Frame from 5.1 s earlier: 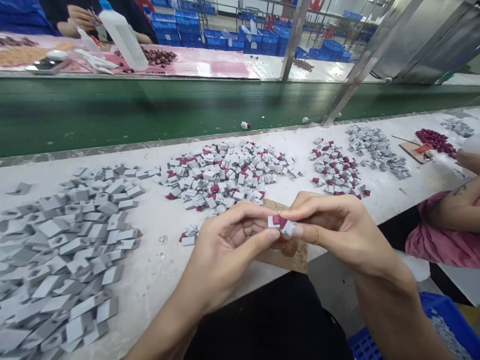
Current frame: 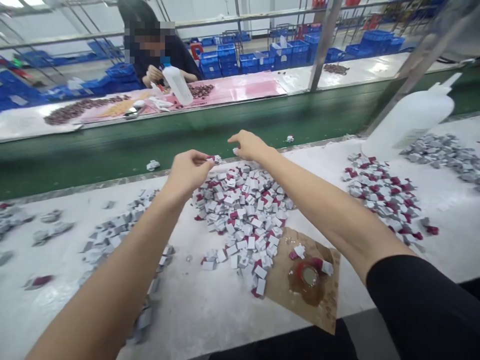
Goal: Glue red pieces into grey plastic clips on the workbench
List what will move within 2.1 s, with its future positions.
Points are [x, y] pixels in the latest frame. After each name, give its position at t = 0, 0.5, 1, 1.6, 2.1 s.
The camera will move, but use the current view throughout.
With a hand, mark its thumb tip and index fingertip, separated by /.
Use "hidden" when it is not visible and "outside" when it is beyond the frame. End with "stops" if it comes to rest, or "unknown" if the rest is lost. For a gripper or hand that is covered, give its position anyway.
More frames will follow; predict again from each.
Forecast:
grey clip with red piece: [235, 151] [296, 178] [347, 257] [324, 279] [334, 277]
left hand: [211, 163]/[209, 161] [216, 165]/[217, 157] [173, 220]/[165, 229] [194, 231]/[184, 234] unknown
right hand: [240, 153]/[228, 144] [292, 183]/[299, 173] [352, 266]/[354, 254] [329, 285]/[322, 277] [336, 278]/[330, 262]

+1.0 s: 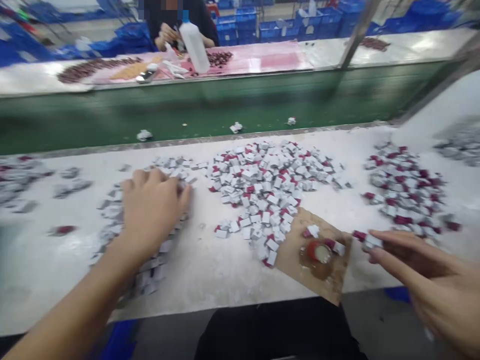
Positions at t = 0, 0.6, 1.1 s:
grey clip with red piece: [368, 240] [345, 256] [364, 251]
left hand: [191, 185]/[182, 194] [210, 198]/[200, 201] unknown
right hand: [372, 249]/[376, 239] [348, 262]/[341, 254] [364, 253]/[358, 238]

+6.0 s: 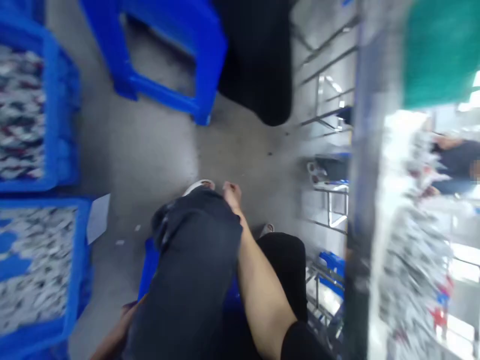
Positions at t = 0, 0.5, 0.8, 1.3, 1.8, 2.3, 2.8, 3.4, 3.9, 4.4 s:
small grey plastic cap: hidden hidden hidden hidden hidden hidden [416, 303] outside outside outside
right hand: [215, 184]/[223, 178] outside outside/[460, 348] outside outside outside outside outside outside outside

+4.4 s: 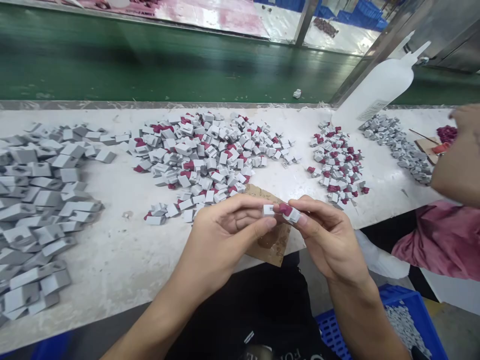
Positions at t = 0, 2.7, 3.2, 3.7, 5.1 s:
grey clip with red piece: [290, 213] [152, 91] stops
grey clip with red piece: [297, 93] [317, 214] [286, 219] [277, 221] [217, 88]
grey clip with red piece: hidden [311, 96] [311, 96] [311, 96] [277, 88]
right hand: [292, 214]/[289, 204] [317, 222]/[320, 214] [291, 225]/[288, 214] [283, 229]/[275, 221] [280, 103]/[267, 88]

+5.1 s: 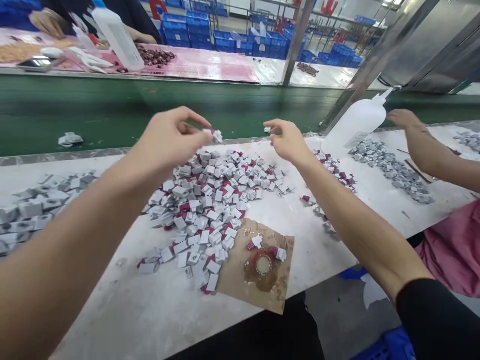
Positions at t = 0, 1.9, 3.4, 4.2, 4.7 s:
grey clip with red piece: [215, 135] outside stops
grey clip with red piece: [269, 129] [297, 283] [289, 281] [264, 258] [216, 222]
small grey plastic cap: hidden outside [265, 268] [252, 254] hidden
left hand: [215, 135]/[207, 136] outside/[18, 346] [276, 276]/[274, 263] [260, 259]/[264, 254] unknown
right hand: [272, 140]/[260, 128] [303, 285]/[303, 268] [292, 274]/[289, 262] [267, 263]/[256, 251] [239, 133]/[232, 123]

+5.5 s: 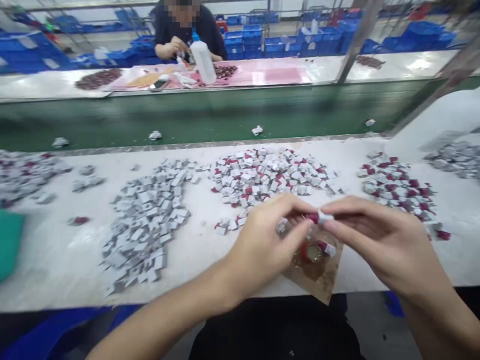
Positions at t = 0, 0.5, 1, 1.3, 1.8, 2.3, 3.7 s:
grey clip with red piece: [321, 217] [332, 281] [342, 270] [341, 266] [332, 255] [326, 251] [279, 130]
small grey plastic cap: hidden hidden hidden [222, 264] [226, 255] [242, 261] hidden
left hand: [312, 218]/[319, 216] [219, 277]/[219, 268] [186, 265]/[185, 263] [223, 265]/[221, 257] [226, 259]/[228, 249] [246, 265]/[242, 255] [285, 124]/[276, 134]
right hand: [318, 225]/[318, 214] [340, 296]/[329, 276] [349, 277]/[353, 258] [347, 270]/[346, 257] [337, 266]/[333, 254] [332, 262]/[325, 251] [303, 133]/[300, 122]

